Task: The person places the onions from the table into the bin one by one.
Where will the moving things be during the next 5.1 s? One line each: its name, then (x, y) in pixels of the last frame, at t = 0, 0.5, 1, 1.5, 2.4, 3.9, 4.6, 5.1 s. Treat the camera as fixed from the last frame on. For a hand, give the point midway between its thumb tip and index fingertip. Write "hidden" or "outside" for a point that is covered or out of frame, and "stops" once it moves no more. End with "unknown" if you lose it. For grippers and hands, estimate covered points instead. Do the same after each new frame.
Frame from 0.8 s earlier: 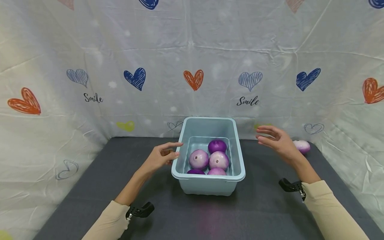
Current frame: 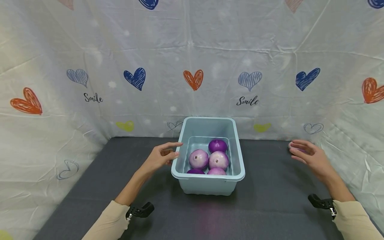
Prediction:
pale purple onion: (296, 146) (296, 146) (296, 146) (296, 146) (299, 148) (279, 146) (270, 141) (260, 138)
right hand: (277, 146) (291, 149) (292, 145) (288, 143) (284, 145) (266, 144) (259, 140) (249, 136)

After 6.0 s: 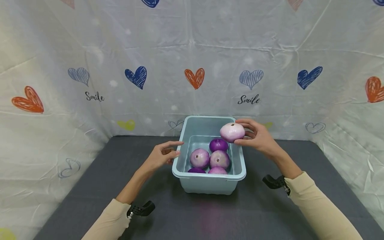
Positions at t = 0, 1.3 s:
pale purple onion: (232, 132) (193, 158)
left hand: (171, 147) (164, 139)
right hand: (223, 131) (251, 142)

